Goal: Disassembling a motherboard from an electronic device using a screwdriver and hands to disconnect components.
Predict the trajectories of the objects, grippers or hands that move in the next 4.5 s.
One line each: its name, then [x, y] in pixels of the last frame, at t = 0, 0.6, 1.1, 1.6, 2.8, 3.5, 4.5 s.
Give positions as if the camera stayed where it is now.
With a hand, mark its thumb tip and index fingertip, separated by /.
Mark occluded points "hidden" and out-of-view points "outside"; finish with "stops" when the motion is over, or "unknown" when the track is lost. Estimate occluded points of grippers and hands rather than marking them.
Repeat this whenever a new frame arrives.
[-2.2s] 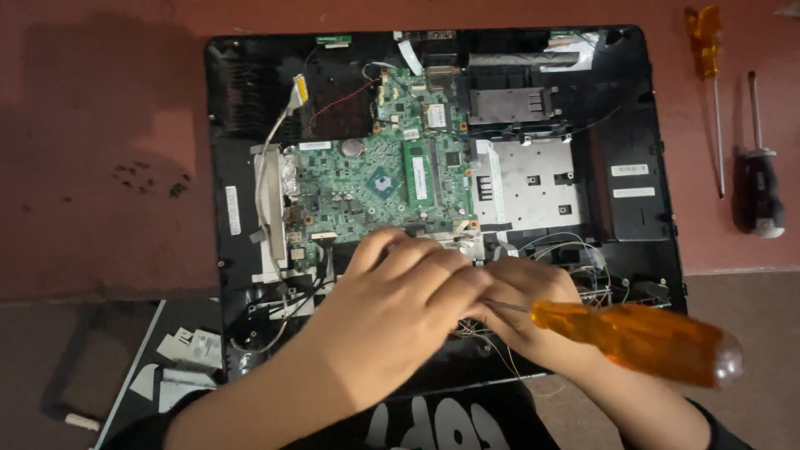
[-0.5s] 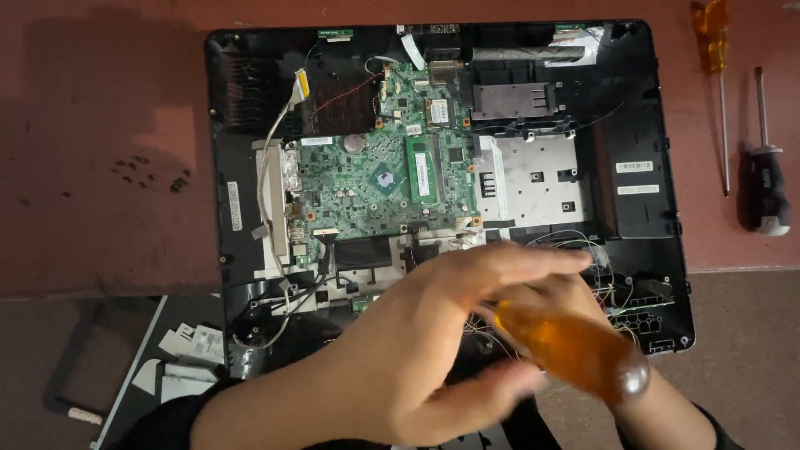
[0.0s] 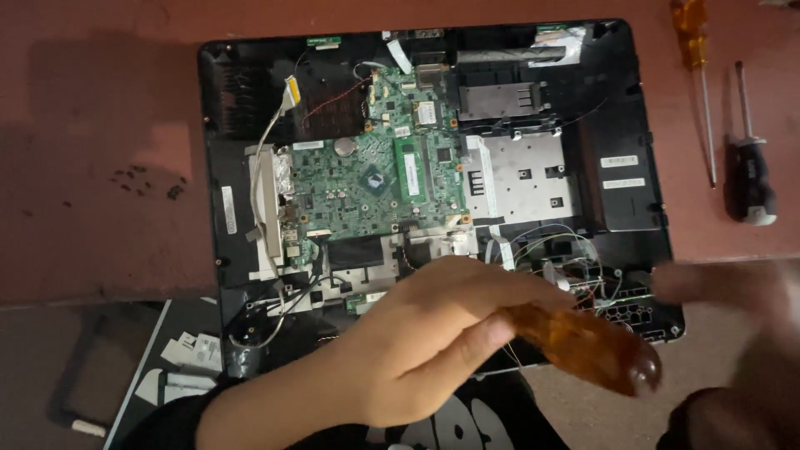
long screwdriver with orange handle: [531, 323] [537, 337] [506, 333] [521, 346] hidden [524, 265] [519, 310]
left hand: [512, 326]/[557, 302] [531, 358]/[543, 324] [526, 364]/[532, 316] [514, 392]/[535, 328] [472, 349]/[490, 322] [575, 302]/[556, 280] [551, 362]/[539, 307]
right hand: [650, 365]/[658, 290] [563, 408]/[600, 357] [541, 382]/[524, 385] [534, 382]/[561, 353] outside/[460, 399] [610, 311]/[558, 247] [540, 363]/[546, 284]

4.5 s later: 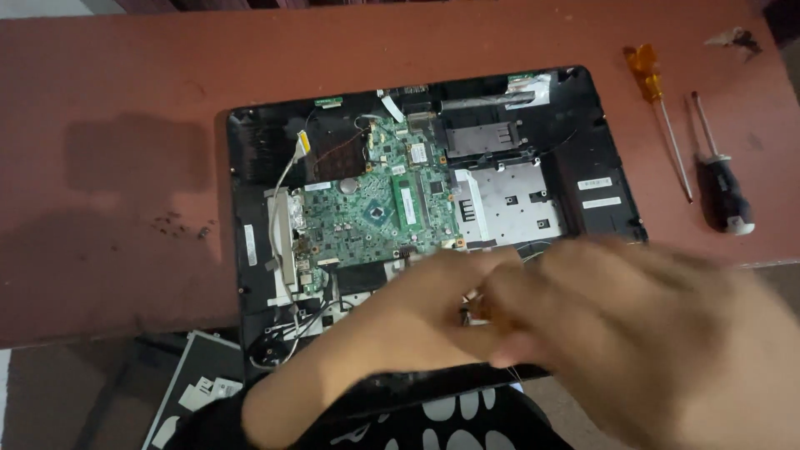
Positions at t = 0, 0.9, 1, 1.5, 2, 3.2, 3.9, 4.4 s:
long screwdriver with orange handle: [490, 307] [489, 252] [498, 259] hidden hidden [495, 304] hidden hidden
left hand: [521, 351]/[511, 309] [520, 284]/[499, 256] [515, 290]/[493, 257] [500, 304]/[499, 324] [514, 339]/[515, 342] [496, 315]/[509, 305] [381, 299]/[424, 284] [411, 292]/[404, 291]
right hand: [504, 344]/[502, 281] [500, 280]/[503, 230] [498, 289]/[526, 238] [543, 374]/[527, 328] [577, 360]/[530, 332] [538, 329]/[508, 281] unknown

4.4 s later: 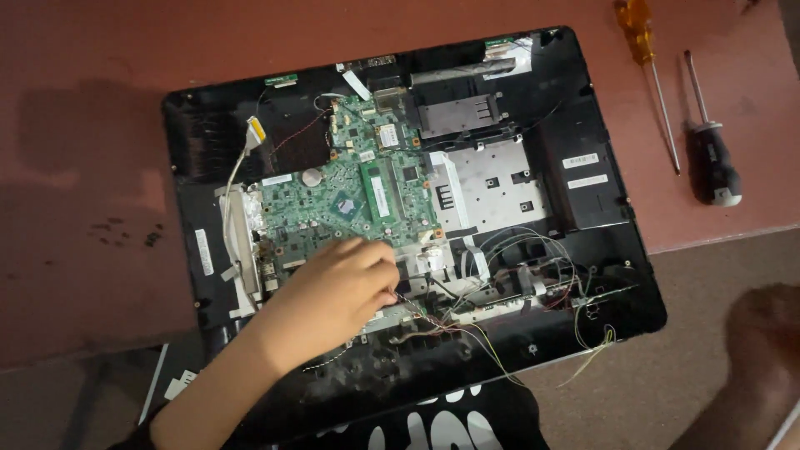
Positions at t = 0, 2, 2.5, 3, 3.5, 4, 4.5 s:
long screwdriver with orange handle: hidden [612, 338] [592, 321] [568, 301] [538, 275] [603, 285] [665, 314]
open black computer chassis with green motherboard: [402, 217] [403, 227] [381, 235] [335, 232] [379, 221] [387, 226] [408, 225]
left hand: [391, 295]/[384, 294] [238, 376]/[196, 329] [251, 374]/[192, 325] [233, 383]/[190, 332] [248, 371]/[201, 319] [255, 366]/[249, 339] [309, 316]/[302, 313]
right hand: [794, 305]/outside [655, 341]/[648, 360] unknown

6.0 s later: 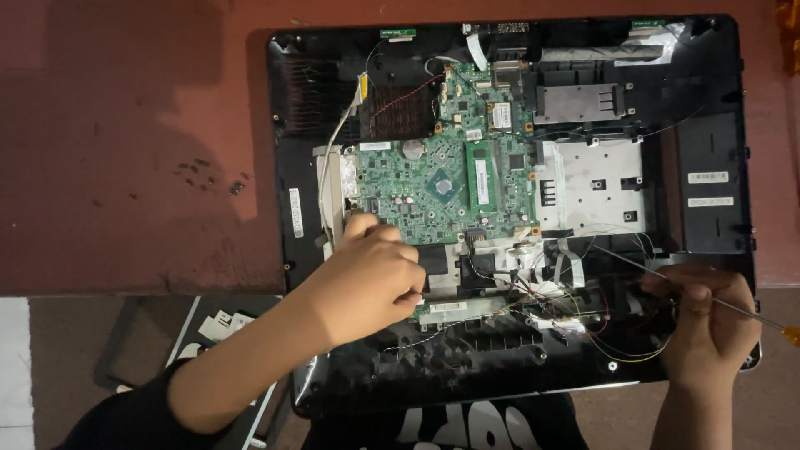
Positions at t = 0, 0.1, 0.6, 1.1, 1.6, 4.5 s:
long screwdriver with orange handle: [788, 333] [787, 333] [787, 336] [789, 328] [790, 332] [777, 128]
left hand: [411, 292]/[404, 298] [412, 292]/[404, 299] [412, 295]/[403, 305] [403, 300]/[400, 317] [417, 308]/[415, 310] [500, 358]/[499, 343]
right hand: [696, 281]/[685, 283] [695, 280]/[682, 281] [692, 280]/[680, 282] [694, 273]/[681, 278] [689, 277]/[678, 280] [567, 354]/[551, 333]

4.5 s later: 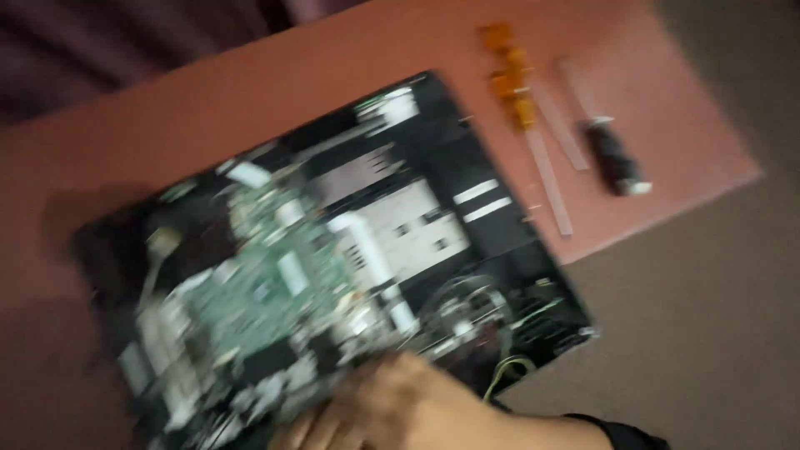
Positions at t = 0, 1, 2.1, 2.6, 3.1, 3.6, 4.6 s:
left hand: [367, 428]/[363, 413] [294, 446]/[290, 415] [296, 413]/[295, 401] [300, 412]/[298, 403] [307, 410]/[301, 402] [313, 413]/[306, 406] [336, 396]/[326, 379]
right hand: [363, 422]/[346, 407] [341, 409]/[335, 401] stops

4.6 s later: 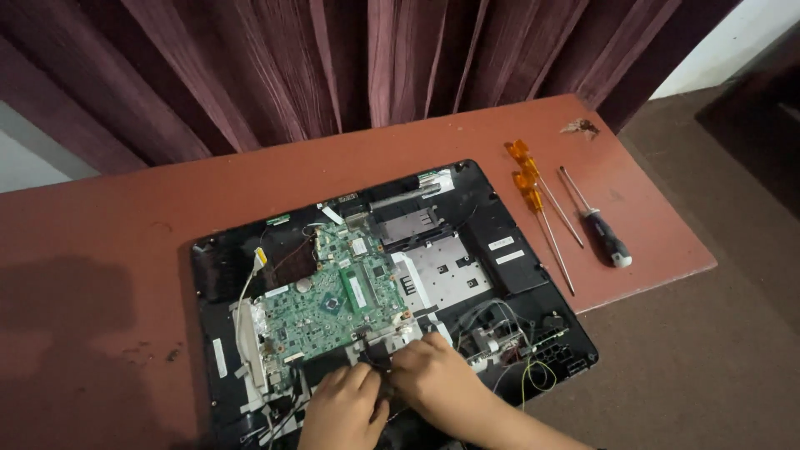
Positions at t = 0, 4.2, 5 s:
long screwdriver with orange handle: [538, 207] [538, 207] [466, 432]
open black computer chassis with green motherboard: [379, 310] [390, 302] [357, 321]
left hand: [381, 403]/[375, 387] [222, 429]/[209, 406] outside
right hand: [399, 392]/[395, 382] [575, 276]/[575, 279] [398, 427]/[377, 421]

